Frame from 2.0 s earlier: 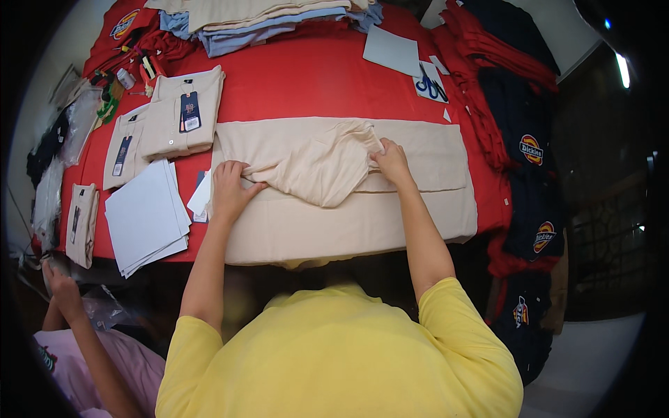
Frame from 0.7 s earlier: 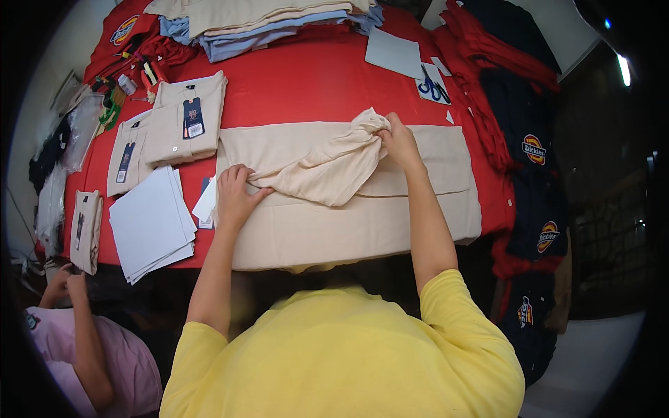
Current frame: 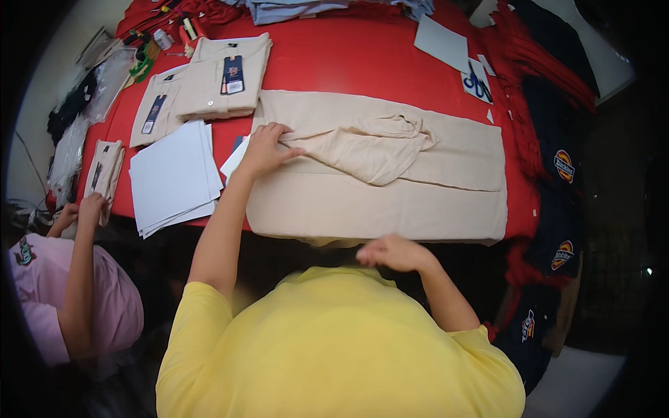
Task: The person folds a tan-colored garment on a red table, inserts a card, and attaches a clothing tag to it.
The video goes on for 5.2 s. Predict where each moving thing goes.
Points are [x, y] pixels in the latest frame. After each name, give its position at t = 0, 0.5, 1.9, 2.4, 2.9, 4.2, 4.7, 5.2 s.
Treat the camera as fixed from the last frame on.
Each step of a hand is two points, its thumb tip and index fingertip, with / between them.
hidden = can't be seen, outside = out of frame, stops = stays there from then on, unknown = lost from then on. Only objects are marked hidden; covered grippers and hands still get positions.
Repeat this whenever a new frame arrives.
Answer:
tan long-sleeved shirt with tags: [374, 172] [363, 177] [392, 145] [399, 145] [380, 156] [352, 140] [366, 132] [387, 138]
left hand: [293, 152]/[287, 130] [276, 124]/[281, 136] [258, 123]/[254, 120] [258, 122]/[253, 119] [262, 121]/[254, 122] [273, 133]/[270, 118] [260, 141]/[260, 134] [256, 145]/[263, 143]
right hand: [363, 250]/[366, 247] [352, 255]/[357, 253] [496, 130]/[499, 135] [493, 163]/[496, 150] [473, 144]/[473, 136] [340, 41]/[321, 33] [442, 143]/[431, 126] [445, 161]/[436, 158]

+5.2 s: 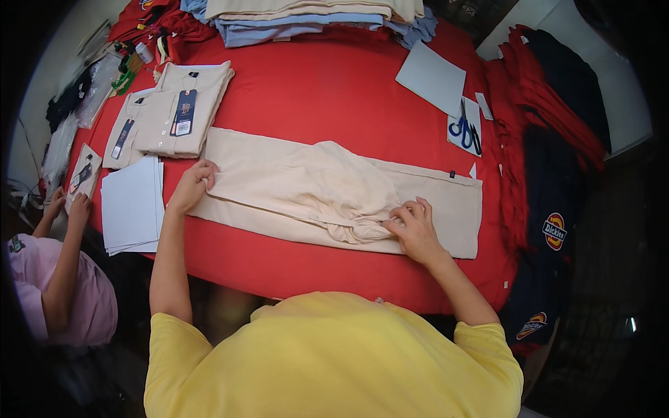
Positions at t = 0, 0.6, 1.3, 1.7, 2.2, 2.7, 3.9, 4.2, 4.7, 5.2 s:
tan long-sleeved shirt with tags: [332, 196] [343, 196] [360, 203] [341, 197] [309, 192] [301, 189] [304, 193] [306, 186] [254, 187] [250, 186]
left hand: [202, 187]/[209, 187] [353, 218]/[340, 168] [353, 205]/[350, 166] [382, 230]/[387, 204] [329, 195]/[323, 171] [371, 172]/[382, 163] [380, 195]/[388, 186] [323, 213]/[329, 193] [223, 173]/[232, 171] [212, 170]/[205, 171]
right hand: [398, 226]/[387, 223] [364, 172]/[360, 168] [474, 260]/[478, 260] [466, 228]/[474, 224] [356, 240]/[356, 225] [405, 195]/[405, 189] [398, 217]/[391, 215] [394, 217]/[395, 207] [315, 196]/[310, 189] [298, 185]/[301, 181]

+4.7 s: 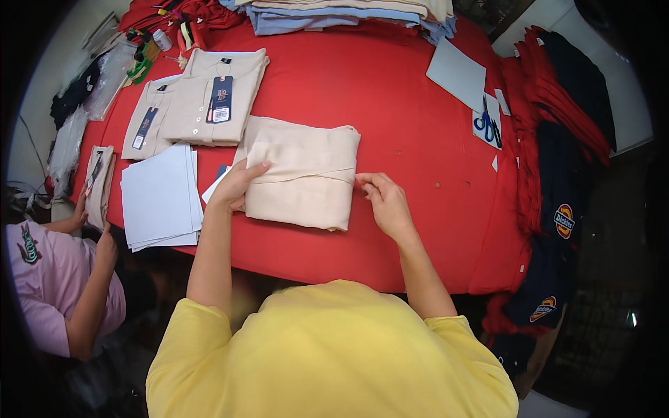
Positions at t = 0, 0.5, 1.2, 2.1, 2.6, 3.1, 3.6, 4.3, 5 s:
tan long-sleeved shirt with tags: [301, 175] [293, 173] [299, 181] [317, 176] [316, 175] [315, 177] [330, 170] [333, 160] [335, 160]
left hand: [269, 160]/[273, 158] [250, 158]/[240, 159] [250, 158]/[243, 161] [266, 184]/[256, 182] [282, 208]/[279, 204] [269, 193]/[267, 188] [281, 185]/[272, 183] [281, 195]/[272, 197] [280, 192]/[275, 186]
right hand: [364, 183]/[357, 177] [342, 173]/[345, 169] [346, 209]/[350, 209] [376, 173]/[379, 163] [380, 177]/[382, 174] [371, 185]/[373, 169] [323, 155]/[334, 123] [305, 188]/[310, 158] [364, 213]/[367, 210]

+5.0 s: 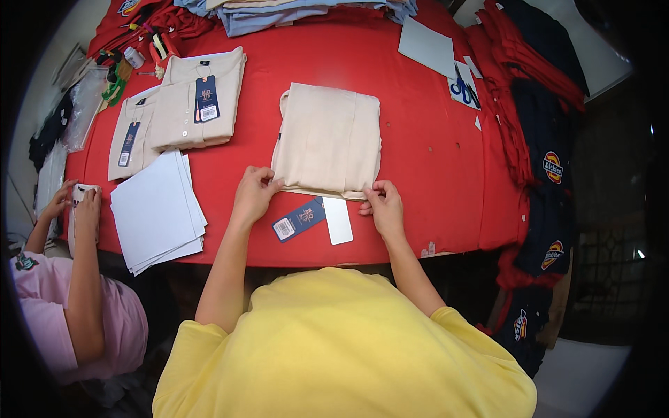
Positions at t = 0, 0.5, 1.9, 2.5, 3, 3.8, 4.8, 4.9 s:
tan long-sleeved shirt with tags: [329, 141] [328, 150] [343, 163] [324, 168] [325, 176] [327, 167] [317, 169] [316, 169]
left hand: [280, 182]/[273, 178] [280, 183]/[271, 187] [256, 166]/[273, 148] [286, 112]/[289, 104] [285, 114]/[282, 108] [323, 173]/[315, 159] [351, 209]/[344, 174] [348, 208]/[345, 173]
right hand: [366, 188]/[369, 185] [366, 184]/[372, 196] [428, 175]/[423, 150] [370, 118]/[369, 112] [367, 121]/[373, 117] [344, 188]/[339, 168] [329, 124]/[335, 109] [328, 123]/[335, 108]

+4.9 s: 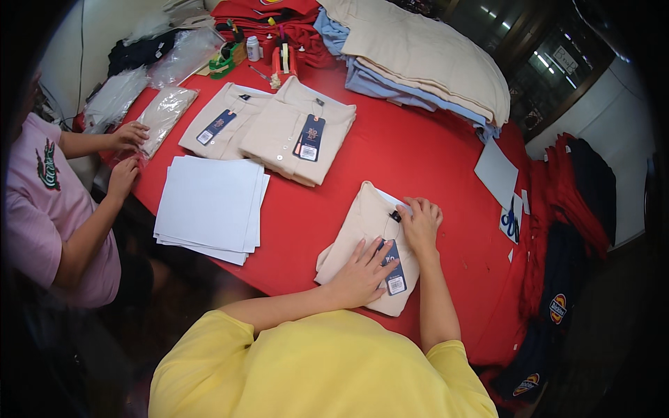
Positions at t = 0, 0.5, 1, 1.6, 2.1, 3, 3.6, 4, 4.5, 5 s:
tan long-sleeved shirt with tags: [371, 246] [378, 247] [378, 249] [377, 246] [383, 257] [293, 131] [312, 144] [301, 140] stops
red tape dispenser: [284, 61] [284, 61] [284, 61] [284, 61] [284, 61] [284, 61] [283, 58] [279, 64] [266, 65] [263, 63]
left hand: [383, 289]/[395, 260] [382, 292]/[394, 264] [386, 300]/[386, 273] [342, 267]/[337, 266] [342, 261]/[328, 250] [264, 157]/[261, 160] [307, 76]/[276, 61] [282, 85]/[266, 53] [252, 83]/[252, 48] [252, 74]/[246, 57]
right hand: [397, 211]/[407, 200] [414, 214]/[421, 207] [409, 212]/[413, 208] [402, 218]/[404, 211] [419, 244]/[415, 239] [316, 110]/[315, 103] [315, 114]/[319, 108] [314, 115]/[318, 108] [316, 115]/[317, 109] [320, 115]/[327, 111]

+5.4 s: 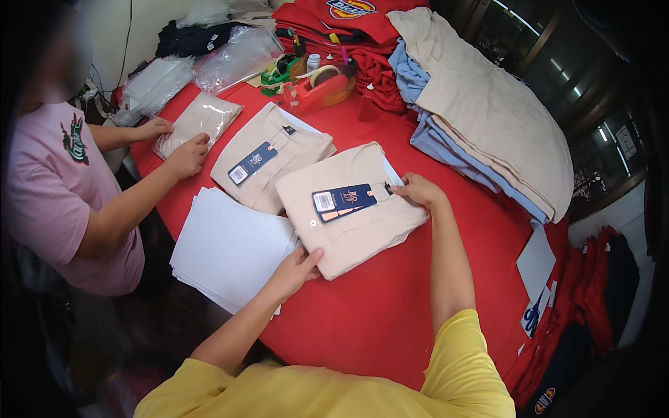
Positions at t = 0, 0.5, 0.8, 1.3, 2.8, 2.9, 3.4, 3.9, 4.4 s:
tan long-sleeved shirt with tags: [350, 209] [391, 240] [298, 152] [269, 149] [266, 143] stops
stack of folded tan shirts: hidden [393, 290] [356, 248] [304, 186] [283, 174] stops
tan long-sleeved shirt with tags: [489, 110] [489, 110] [489, 110] [489, 110] [489, 107] [484, 107] [440, 219] [386, 294] [353, 318]
left hand: [322, 251]/[318, 249] [348, 238]/[345, 238] [272, 191]/[265, 174] [247, 180]/[241, 177] [378, 276]/[373, 248] [378, 276]/[372, 248] [361, 225]/[361, 216] [367, 315]/[368, 293] [391, 266]/[382, 242]
right hand: [390, 190]/[399, 185] [437, 239]/[442, 234] [368, 123]/[368, 115] [317, 115]/[323, 105] [517, 169]/[520, 170] [519, 169]/[522, 170] [455, 307]/[458, 295] [409, 390]/[416, 379] [405, 274]/[406, 261]

